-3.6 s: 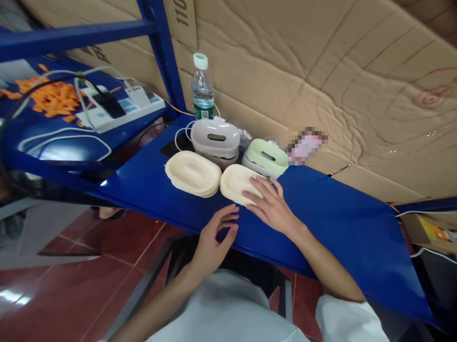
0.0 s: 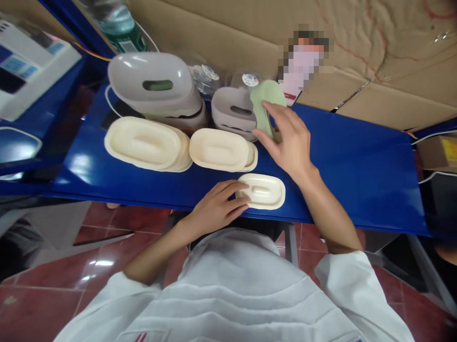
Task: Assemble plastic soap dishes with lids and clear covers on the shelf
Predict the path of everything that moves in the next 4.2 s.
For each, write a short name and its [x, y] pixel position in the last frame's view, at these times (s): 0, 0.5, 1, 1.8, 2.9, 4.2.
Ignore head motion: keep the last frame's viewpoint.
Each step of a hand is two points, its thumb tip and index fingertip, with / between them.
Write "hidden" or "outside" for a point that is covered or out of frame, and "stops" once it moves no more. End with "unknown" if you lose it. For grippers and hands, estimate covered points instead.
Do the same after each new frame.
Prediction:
green slotted soap tray: [267, 106] [284, 179] [259, 186] stops
clear cover with sticker: [245, 82] [245, 82] [245, 82] [245, 81] [262, 186] [262, 185]
left hand: [245, 206]/[250, 202] [246, 205]/[252, 189] [245, 207]/[247, 199] [243, 206]/[247, 199] [244, 205]/[249, 181] [246, 205]/[250, 185]
right hand: [261, 128]/[262, 106] [289, 203]/[283, 192] [279, 206]/[264, 200] [258, 100]/[249, 76] [276, 206]/[275, 190] [270, 207]/[278, 186]

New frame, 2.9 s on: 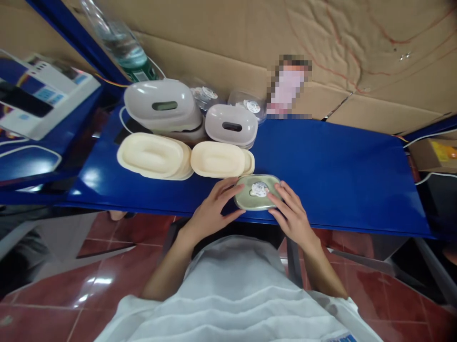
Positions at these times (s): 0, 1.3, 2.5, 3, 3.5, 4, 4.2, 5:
green slotted soap tray: [257, 193] [258, 193] [269, 191] [321, 140] stops
cream oval soap dish base: [218, 160] [218, 160] [218, 160] [218, 159] [250, 197] stops
grey slotted soap tray: [231, 124] [231, 124] [231, 124] [231, 124] [231, 124] [232, 121] [258, 130] [250, 200]
clear cover with sticker: [258, 190] [260, 190] [270, 188] [323, 136] stops
left hand: [242, 209]/[245, 186] [243, 209]/[246, 190] [242, 207]/[243, 184] [228, 201]/[235, 196] [230, 212]/[236, 201] [236, 211]/[237, 209] [235, 212]/[236, 198] [236, 214]/[239, 200]
right hand: [272, 210]/[269, 194] [267, 211]/[273, 190] [276, 207]/[277, 189] [245, 185]/[234, 167] [268, 218]/[259, 207] [246, 144]/[242, 134] [272, 165]/[266, 151] [270, 180]/[263, 166]

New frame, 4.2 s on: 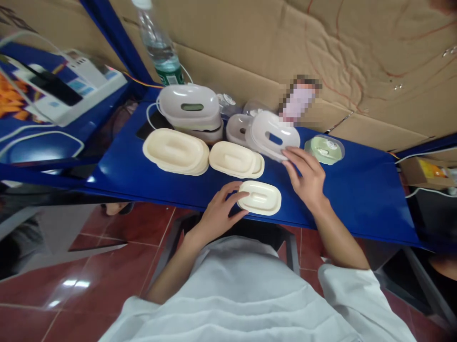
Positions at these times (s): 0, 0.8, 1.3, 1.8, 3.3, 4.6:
grey slotted soap tray: [275, 136] [262, 198] [260, 197] [262, 195] [266, 191] [328, 157]
clear cover with sticker: [255, 108] [255, 108] [259, 109] [264, 103] [268, 188] [330, 155]
left hand: [245, 209]/[248, 196] [247, 211]/[251, 198] [246, 211]/[250, 199] [247, 210]/[250, 198] [252, 209]/[254, 185] [229, 181]/[238, 163]
right hand: [284, 167]/[280, 154] [281, 181]/[275, 169] [272, 129]/[269, 112] [275, 120]/[273, 104] [273, 213]/[275, 195] [266, 171]/[255, 153]

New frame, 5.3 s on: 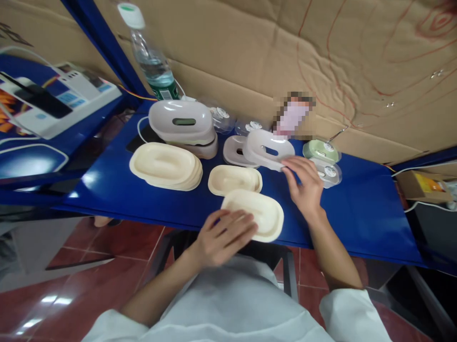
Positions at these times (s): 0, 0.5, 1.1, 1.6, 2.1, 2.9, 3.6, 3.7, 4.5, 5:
grey slotted soap tray: [269, 150] [279, 214] [252, 213] [252, 216] [252, 217] [256, 217] [261, 222] [284, 219] [348, 160] [348, 160]
clear cover with sticker: [251, 127] [251, 127] [251, 127] [251, 127] [252, 128] [258, 216] [263, 222] [286, 219] [350, 158] [350, 157]
left hand: [247, 233]/[257, 229] [249, 234]/[255, 221] [240, 230]/[246, 216] [241, 231]/[248, 216] [240, 232]/[246, 217] [240, 231]/[239, 201] [241, 233]/[244, 205] [239, 231]/[243, 206] [216, 214]/[222, 200] [220, 201]/[223, 188]
right hand: [284, 171]/[279, 164] [293, 239]/[289, 233] [266, 234]/[252, 226] [275, 147]/[270, 133] [262, 140]/[261, 126] [277, 235]/[276, 224] [274, 239]/[277, 223] [295, 239]/[300, 223] [348, 169]/[364, 159] [345, 172]/[361, 161]

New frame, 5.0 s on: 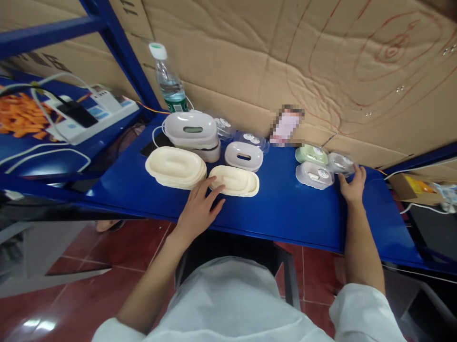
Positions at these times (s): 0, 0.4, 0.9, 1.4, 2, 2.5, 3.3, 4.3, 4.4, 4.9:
cream oval soap dish base: [232, 181] [229, 182] [226, 194] [246, 208] [233, 205] [231, 194] [232, 195] hidden hidden hidden
grey slotted soap tray: [243, 156] [243, 156] [245, 156] [258, 156] [235, 186] [229, 195] stops
clear cover with sticker: [251, 139] [251, 139] [251, 139] [251, 139] [251, 139] [251, 139] [250, 139] [233, 190] stops
left hand: [222, 199]/[225, 187] [220, 198]/[223, 191] [226, 208]/[226, 201] [242, 222]/[244, 216] [229, 213]/[217, 181] [225, 214]/[229, 194] [224, 212]/[225, 192] [227, 212]/[212, 179] [227, 212]/[216, 181] [228, 211]/[221, 183]
right hand: [339, 175]/[353, 165] [341, 174]/[357, 165] [253, 176]/[248, 165] [271, 167]/[264, 161] [256, 194]/[245, 192] [244, 208]/[241, 203] [263, 147]/[256, 136] [254, 204]/[243, 191] [249, 210]/[238, 195] [250, 209]/[236, 204]

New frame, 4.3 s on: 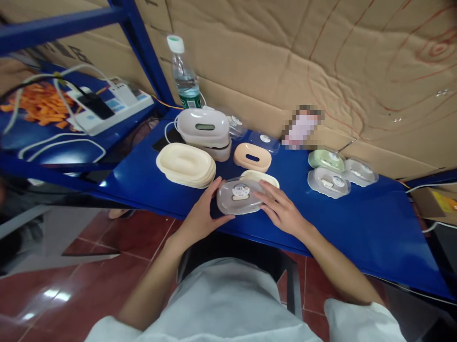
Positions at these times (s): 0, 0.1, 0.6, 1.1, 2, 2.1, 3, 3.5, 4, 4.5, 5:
left hand: [233, 215]/[220, 179] [233, 215]/[224, 182] [234, 214]/[229, 185] [236, 214]/[230, 187] [235, 217]/[232, 193] [235, 217]/[231, 194] [238, 216]/[233, 191] [240, 212]/[238, 183] stops
right hand: [262, 210]/[251, 195] [256, 215]/[246, 199] [257, 214]/[243, 208] [257, 210]/[251, 193] [259, 213]/[255, 195] [259, 214]/[253, 196] [261, 211]/[259, 196] [262, 207]/[261, 188] [262, 207]/[262, 187] [257, 209]/[257, 187] [256, 212]/[259, 185]

